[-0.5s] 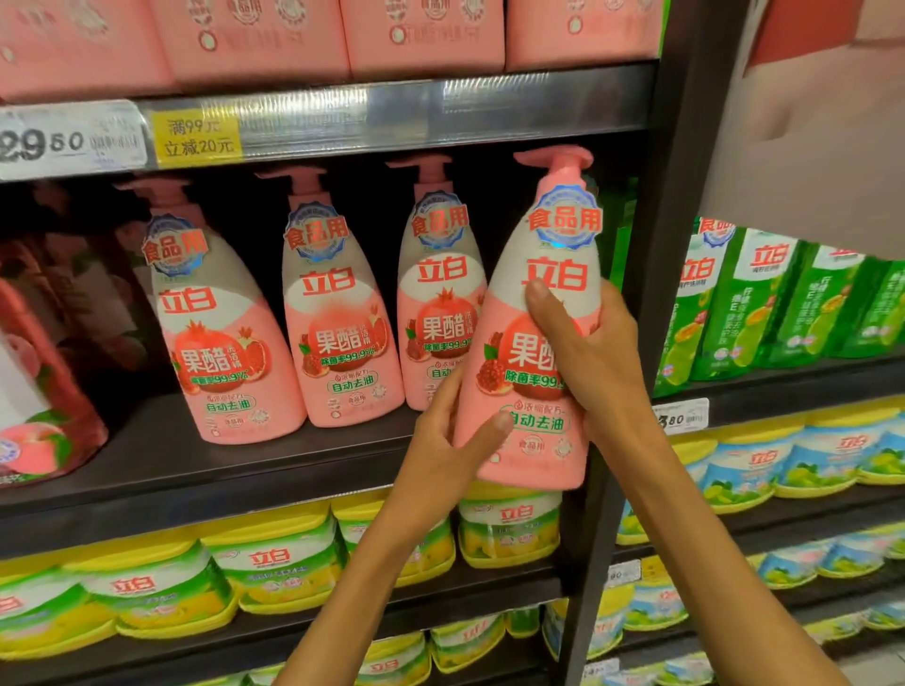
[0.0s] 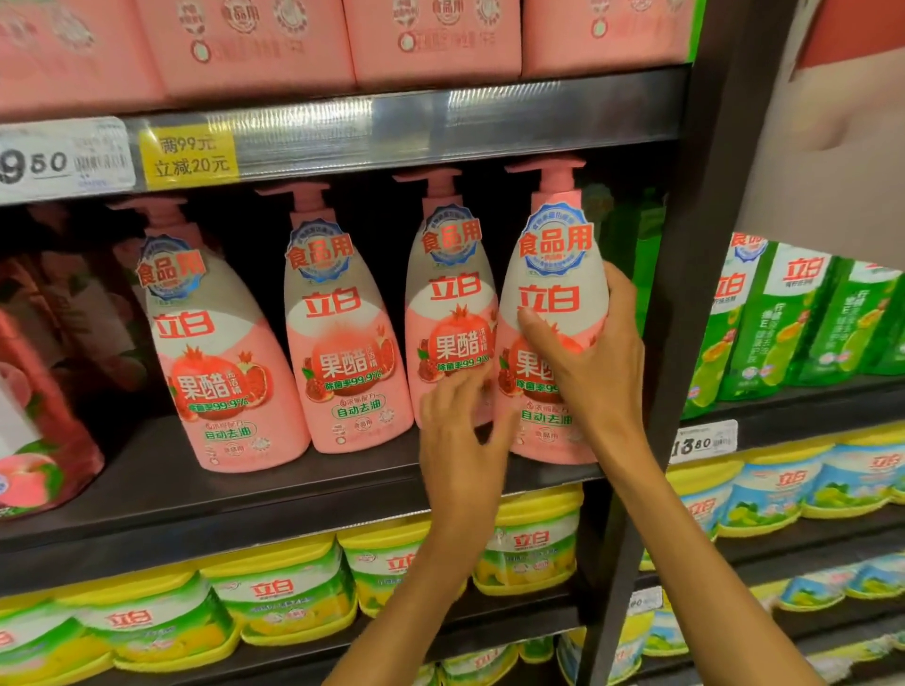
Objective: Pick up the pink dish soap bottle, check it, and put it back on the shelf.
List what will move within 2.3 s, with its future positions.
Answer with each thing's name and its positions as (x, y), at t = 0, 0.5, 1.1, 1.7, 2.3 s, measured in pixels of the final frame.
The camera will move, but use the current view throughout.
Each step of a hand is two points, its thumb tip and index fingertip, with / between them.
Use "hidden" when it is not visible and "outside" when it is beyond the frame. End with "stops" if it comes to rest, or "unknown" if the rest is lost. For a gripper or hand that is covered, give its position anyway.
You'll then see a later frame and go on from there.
pink dish soap pump bottle: (553, 325) (557, 308) (566, 296) stops
left hand: (519, 398)/(483, 352) (476, 275)/(444, 299) (477, 286)/(446, 295) (352, 321)/(279, 292) (342, 331)/(303, 304)
right hand: (522, 310)/(589, 262) (547, 293)/(597, 248) (541, 300)/(613, 247) (469, 298)/(514, 239) (449, 307)/(480, 285)

